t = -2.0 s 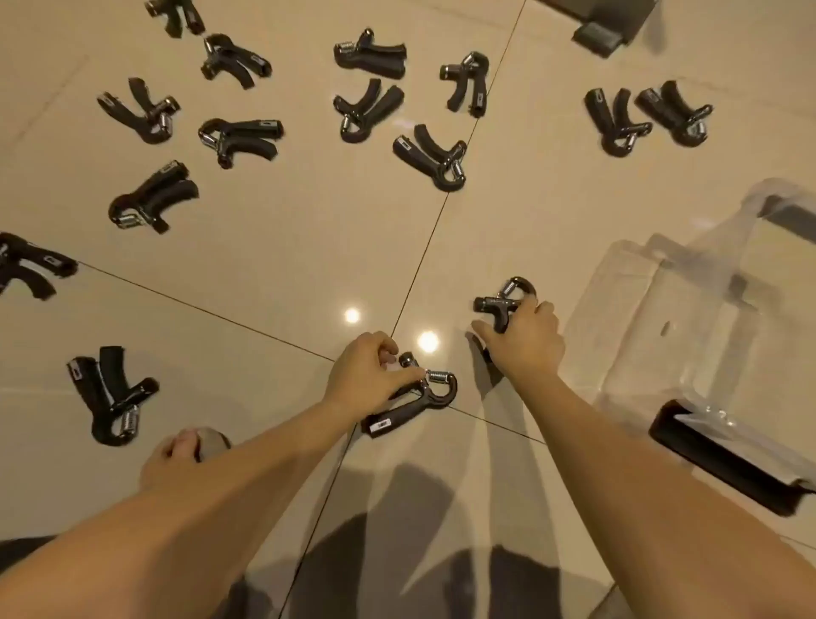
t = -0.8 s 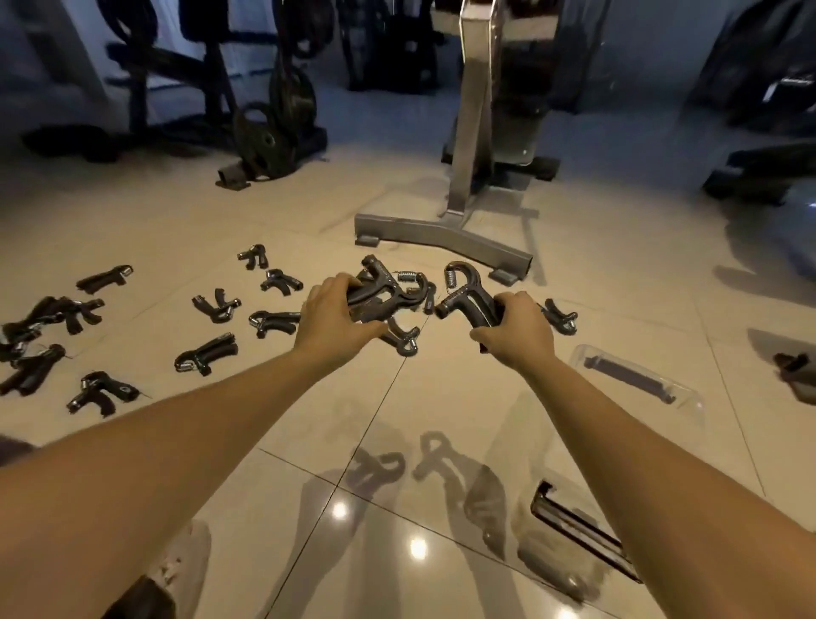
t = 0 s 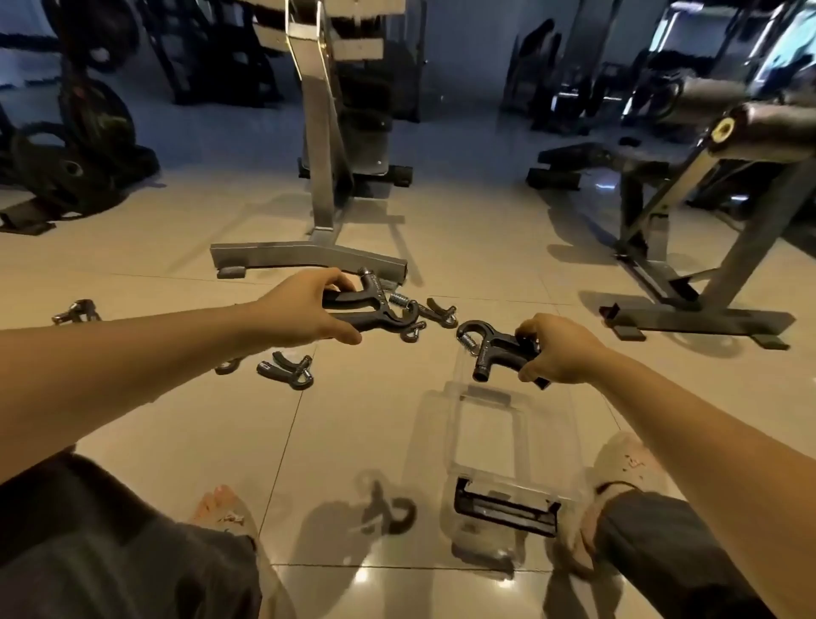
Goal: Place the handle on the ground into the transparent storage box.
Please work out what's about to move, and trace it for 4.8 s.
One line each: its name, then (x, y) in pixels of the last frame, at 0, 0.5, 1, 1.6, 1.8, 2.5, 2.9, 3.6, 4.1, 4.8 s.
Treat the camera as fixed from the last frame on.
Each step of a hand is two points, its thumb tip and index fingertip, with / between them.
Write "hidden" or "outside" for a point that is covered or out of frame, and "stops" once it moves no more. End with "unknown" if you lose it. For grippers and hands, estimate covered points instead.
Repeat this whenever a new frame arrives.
black hand grip strengthener: (495, 350) (502, 403) (479, 415) (484, 407) stops
black hand grip strengthener: (374, 306) (438, 341) (443, 344) (431, 337) (432, 326) (452, 353) (452, 352) (444, 331) (431, 330) (481, 351)
left hand: (363, 338)/(359, 296) (429, 369)/(425, 342) (433, 371)/(432, 346) (420, 366)/(421, 342) (425, 355)/(421, 330) (435, 338)/(437, 315) (440, 344)/(442, 336) (431, 333)/(438, 316) (434, 323)/(431, 322) (464, 326)/(461, 327)
right hand: (518, 377)/(519, 343) (518, 423)/(518, 406) (495, 427)/(493, 411) (500, 405)/(503, 389) (494, 350)/(496, 352) (481, 337)/(479, 337) (473, 331)/(471, 332) (449, 342)/(450, 334) (447, 340)/(447, 327) (492, 376)/(494, 353)

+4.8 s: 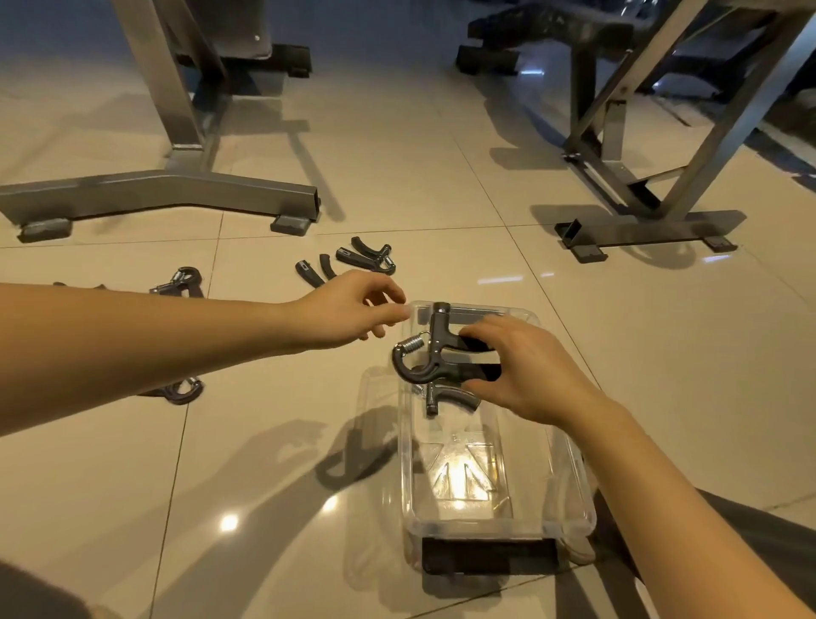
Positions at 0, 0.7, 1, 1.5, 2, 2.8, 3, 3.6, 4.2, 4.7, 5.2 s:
black hand grip strengthener: (441, 354) (445, 434) (443, 429) (457, 433) stops
black hand grip strengthener: (369, 257) (369, 257) (369, 257) (369, 257) (369, 257) (362, 249) (362, 251) (361, 274) (371, 277) (428, 249) (478, 364)
black hand grip strengthener: (316, 271) (316, 271) (316, 271) (316, 271) (316, 271) (331, 276) (332, 284) (309, 293) (313, 296) (345, 259) (381, 354)
left hand: (409, 310)/(405, 306) (409, 402)/(416, 330) (413, 403)/(416, 333) (429, 398)/(425, 325) (356, 256)/(352, 212) (325, 288)/(330, 256) (321, 295)/(334, 264) (305, 305)/(303, 284) (309, 307)/(305, 283) (339, 281)/(337, 244) (371, 376)/(378, 331)
right hand: (460, 381)/(458, 341) (467, 463)/(466, 439) (456, 453)/(456, 417) (442, 353)/(462, 359) (396, 245)/(411, 250) (364, 258)/(374, 249) (364, 262)/(377, 256) (382, 262)/(370, 251) (383, 287)/(388, 270) (439, 269)/(452, 238) (492, 386)/(504, 353)

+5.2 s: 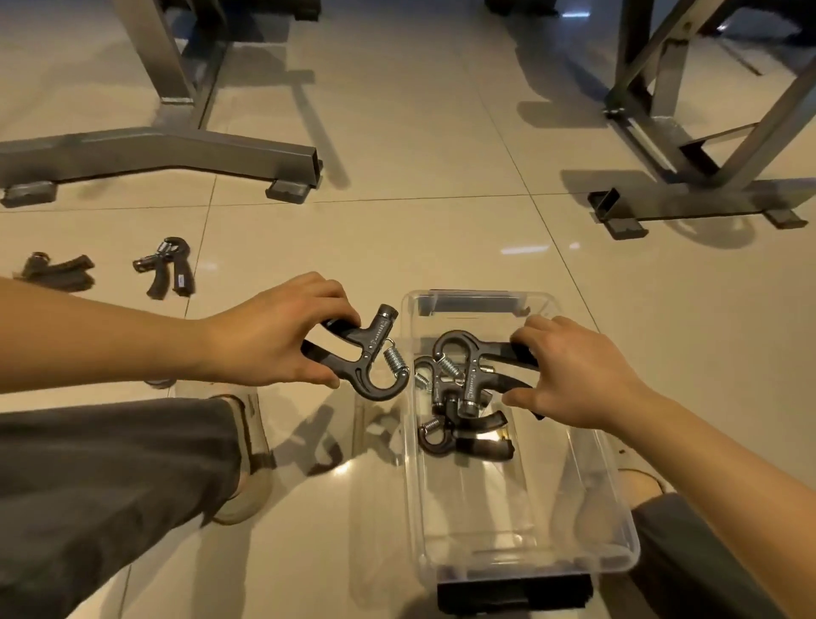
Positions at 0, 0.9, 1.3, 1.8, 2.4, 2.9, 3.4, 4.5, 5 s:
black hand grip strengthener: (479, 369) (460, 491) (462, 498) (468, 523) (468, 523) (468, 523) (468, 523) hidden hidden
black hand grip strengthener: (362, 355) (402, 400) (422, 397) (445, 341) (473, 409) (470, 351) (477, 426) (459, 489) (465, 479)
left hand: (346, 383)/(360, 326) (391, 440)/(393, 380) (411, 440)/(413, 377) (443, 388)/(423, 324) (447, 387)/(456, 366) (448, 344)/(437, 335) (428, 445)/(420, 351) (421, 459)/(414, 341) (378, 407)/(367, 340)
right hand: (495, 396)/(513, 355) (479, 506)/(480, 457) (470, 466)/(483, 439) (487, 353)/(482, 358) (518, 344)/(497, 354) (443, 378)/(474, 351) (491, 460)/(485, 406) (479, 509)/(462, 459) (458, 409)/(455, 376)

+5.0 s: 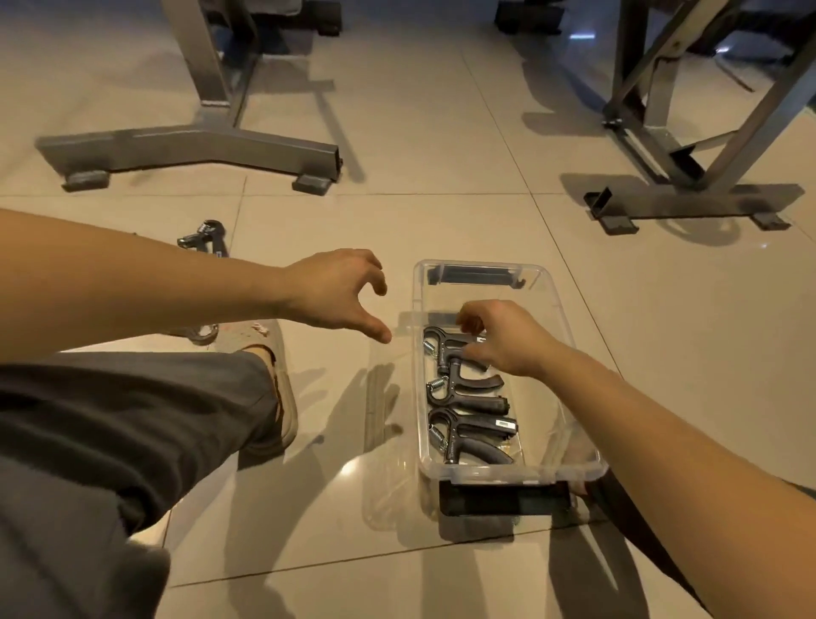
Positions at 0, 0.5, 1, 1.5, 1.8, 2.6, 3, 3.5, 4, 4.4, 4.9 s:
black hand grip strengthener: (205, 239) (205, 239) (205, 239) (205, 239) (205, 239) (235, 239) (303, 170) (431, 205) (471, 309) (449, 329) (443, 336)
black hand grip strengthener: (198, 334) (198, 334) (198, 334) (199, 326) (215, 337) (205, 321) (249, 253) (369, 280) (393, 316) (393, 307) (379, 311)
left hand: (397, 334)/(388, 289) (183, 307)/(172, 264) (74, 345)/(69, 311) (164, 333)/(170, 295) (180, 339)/(195, 311) (184, 320)/(182, 299) (226, 259)/(227, 226) (358, 283)/(357, 250) (389, 322)/(388, 288) (383, 315)/(384, 278) (366, 320)/(368, 283)
right hand: (461, 351)/(459, 327) (309, 295)/(306, 255) (208, 328)/(210, 309) (206, 276)/(219, 259) (206, 258)/(225, 246) (246, 253)/(255, 237) (317, 194)/(325, 173) (441, 234)/(440, 202) (492, 330)/(480, 310) (463, 350)/(452, 330) (459, 352)/(451, 323)

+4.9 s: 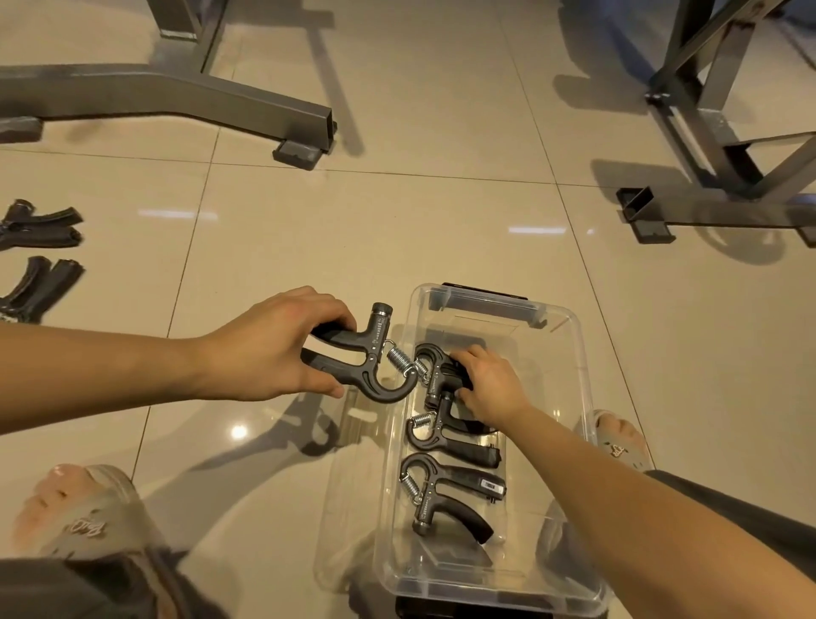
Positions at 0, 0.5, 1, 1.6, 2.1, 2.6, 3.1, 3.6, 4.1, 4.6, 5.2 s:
black hand grip strengthener: (367, 355) (398, 332) (399, 406) (396, 343) (408, 352) (367, 359) (412, 354) (452, 409) (442, 425) (441, 426) (405, 524)
left hand: (349, 390)/(354, 337) (383, 371)/(380, 310) (381, 341)/(420, 300) (375, 313)/(370, 293) (380, 328)/(390, 299) (386, 305)/(377, 301) (403, 311)/(410, 301) (406, 431)/(425, 327) (408, 435)/(423, 331) (402, 431)/(422, 327) (120, 400)/(167, 337)
right hand: (459, 390)/(452, 352) (460, 308)/(452, 327) (449, 358)/(446, 371) (401, 328)/(429, 320) (413, 359)/(409, 336) (380, 388)/(402, 326) (445, 385)/(448, 325) (477, 438)/(485, 400) (457, 454)/(471, 412) (459, 450)/(469, 412) (312, 347)/(331, 313)

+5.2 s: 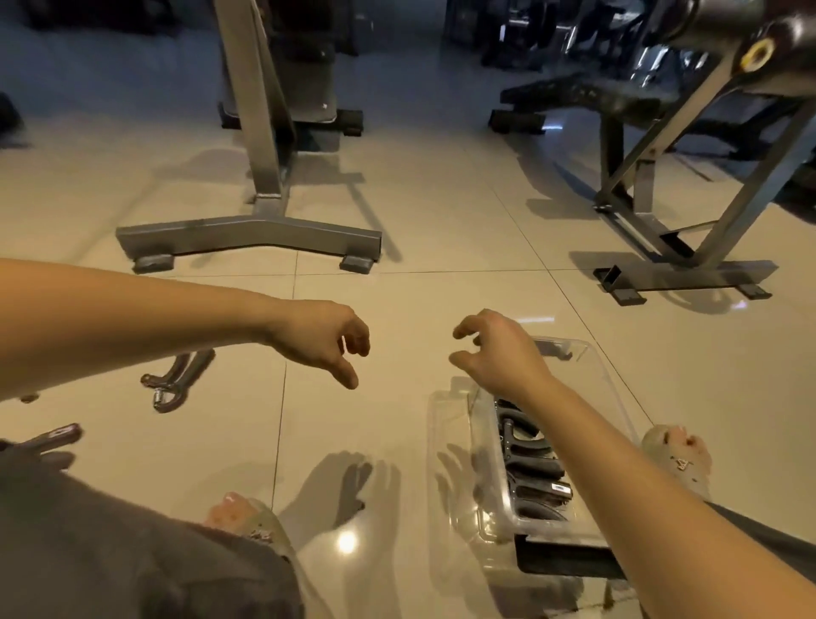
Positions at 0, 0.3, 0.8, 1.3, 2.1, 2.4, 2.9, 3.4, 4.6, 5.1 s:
black hand grip strengthener: (178, 324) (178, 324) (178, 324) (178, 324) (175, 330) (175, 331) (153, 309) (132, 283) (646, 470) (622, 415)
black hand grip strengthener: hidden (9, 388) (9, 388) (9, 388) (18, 357) (51, 352) (49, 312) outside (524, 475) (551, 358)
left hand: (362, 380)/(367, 352) (167, 357)/(179, 329) outside outside (64, 363)/(3, 364) (70, 369)/(34, 366) (56, 336)/(24, 316) outside (547, 547)/(485, 461) (555, 411)/(523, 350)
right hand: (452, 351)/(455, 334) (283, 341)/(287, 322) (100, 364)/(106, 348) (103, 350)/(102, 342) (173, 342)/(184, 326) (175, 341)/(185, 325) (147, 327)/(161, 301) (130, 314)/(128, 263) (744, 556)/(701, 459) (662, 463)/(651, 408)

